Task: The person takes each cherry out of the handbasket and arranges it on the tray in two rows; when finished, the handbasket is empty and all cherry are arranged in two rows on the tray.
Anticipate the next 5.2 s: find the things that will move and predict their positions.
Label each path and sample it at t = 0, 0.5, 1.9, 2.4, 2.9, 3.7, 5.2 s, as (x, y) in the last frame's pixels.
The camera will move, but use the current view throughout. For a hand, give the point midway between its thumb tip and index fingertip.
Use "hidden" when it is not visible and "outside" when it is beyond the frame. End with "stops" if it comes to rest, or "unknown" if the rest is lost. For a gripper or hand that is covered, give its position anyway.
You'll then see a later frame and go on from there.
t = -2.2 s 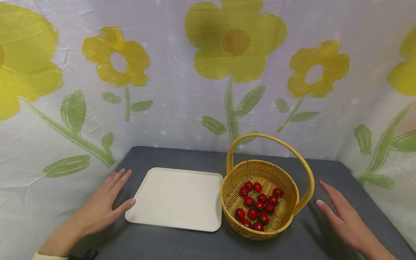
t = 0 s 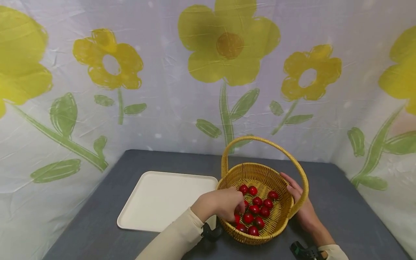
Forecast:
red cherry: (237, 218) (241, 208) (197, 159) (207, 181) (211, 192) (211, 193) hidden
left hand: (233, 216) (238, 210) (195, 161) (205, 183) (209, 193) (211, 194) (236, 203)

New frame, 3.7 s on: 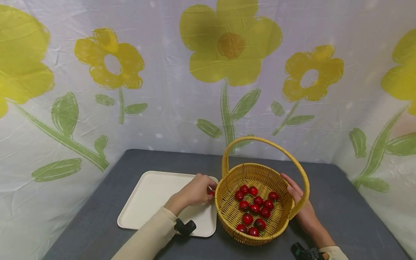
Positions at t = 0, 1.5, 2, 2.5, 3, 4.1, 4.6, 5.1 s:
red cherry: (247, 219) (247, 219) (247, 219) (248, 219) (252, 204) (208, 193) (195, 200) (201, 205)
left hand: (211, 194) (237, 204) (248, 219) (246, 219) (248, 204) (207, 193) (193, 201) (199, 206)

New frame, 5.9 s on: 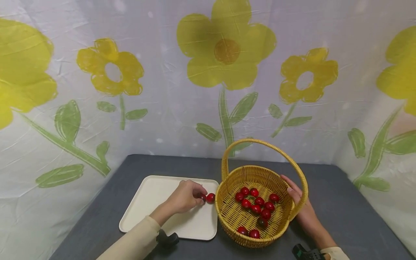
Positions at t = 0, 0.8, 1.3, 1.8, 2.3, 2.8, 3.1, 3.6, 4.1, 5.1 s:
dark red cherry: (262, 223) (262, 223) (262, 223) (262, 223) (262, 223) (262, 223) (262, 223) (262, 222) (263, 226) (251, 214)
left hand: (200, 198) (202, 199) (201, 197) (199, 194) (210, 201) (246, 212) (257, 215) (259, 224) (261, 226) (247, 214)

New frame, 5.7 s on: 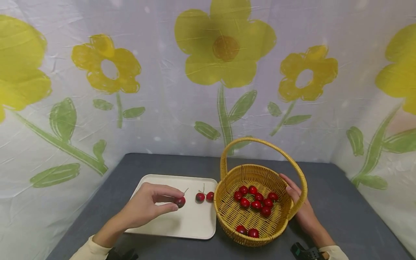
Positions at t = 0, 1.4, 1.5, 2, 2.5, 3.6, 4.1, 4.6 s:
dark red cherry: (180, 201) (190, 196) stops
red cherry: (241, 230) (241, 230) (241, 230) (241, 230) (241, 230) (241, 230) (246, 219) (250, 221)
left hand: (177, 201) (188, 195) (189, 195) (189, 194) (188, 189) (241, 222) (244, 223) (244, 217)

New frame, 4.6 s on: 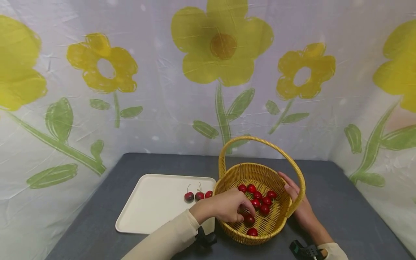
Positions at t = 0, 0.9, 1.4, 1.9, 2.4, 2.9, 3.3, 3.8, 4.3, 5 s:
red cherry: (249, 220) (267, 227) (270, 225) (271, 224) (257, 212) (198, 207) (171, 205) (176, 198) (180, 196) (179, 194)
left hand: (243, 216) (257, 216) (263, 224) (269, 224) (254, 212) (196, 208) (170, 206) (174, 199) (177, 196) (177, 192)

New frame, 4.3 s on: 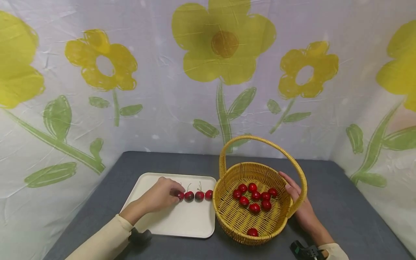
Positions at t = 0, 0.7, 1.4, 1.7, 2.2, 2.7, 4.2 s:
red cherry: (252, 232) (252, 232) (252, 232) (252, 232) (252, 232) hidden (259, 214)
left hand: (177, 196) (177, 192) (201, 197) (218, 202) (244, 223) (252, 233) (259, 215)

